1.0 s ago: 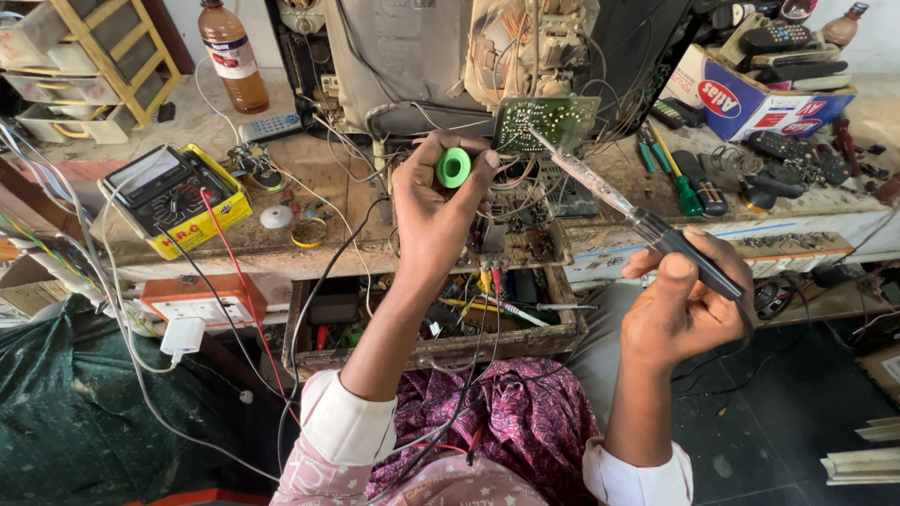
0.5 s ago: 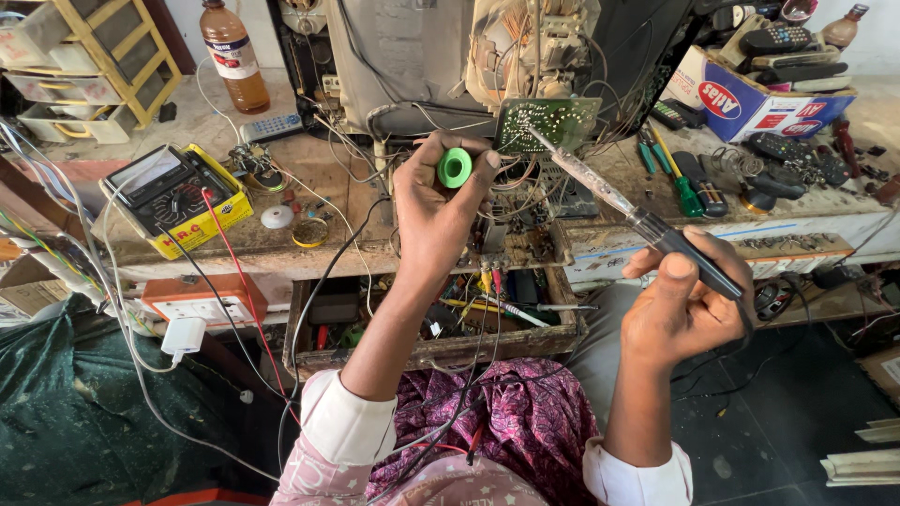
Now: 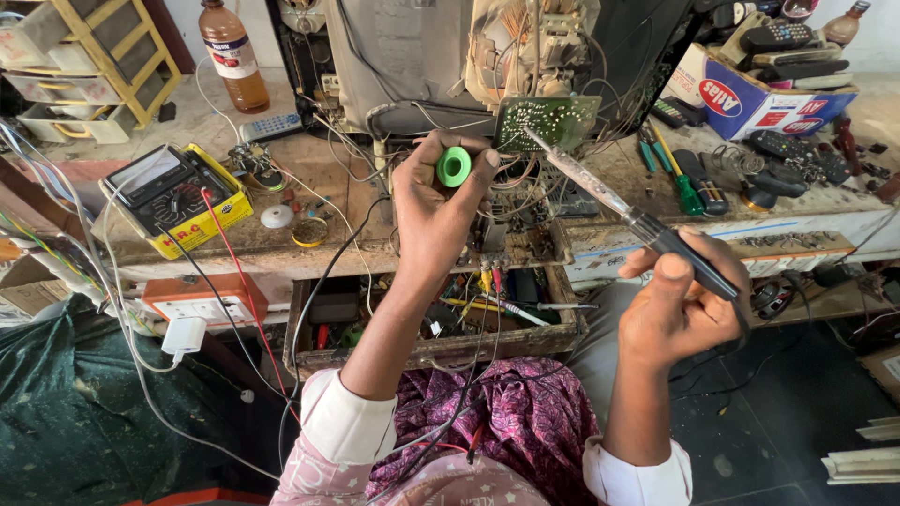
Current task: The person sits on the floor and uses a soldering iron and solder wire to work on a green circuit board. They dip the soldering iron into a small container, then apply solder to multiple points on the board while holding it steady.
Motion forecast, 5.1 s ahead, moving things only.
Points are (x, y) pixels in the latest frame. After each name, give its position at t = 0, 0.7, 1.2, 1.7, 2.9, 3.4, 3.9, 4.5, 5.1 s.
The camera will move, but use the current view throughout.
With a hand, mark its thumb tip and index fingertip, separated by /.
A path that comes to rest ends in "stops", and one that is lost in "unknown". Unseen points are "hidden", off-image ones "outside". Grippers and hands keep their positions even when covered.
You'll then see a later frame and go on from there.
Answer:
right hand: (673, 267)/(695, 236) (671, 267)/(689, 240) (663, 271)/(683, 242) (667, 274)/(685, 242) (662, 279)/(689, 248) (653, 271)/(683, 244) stops

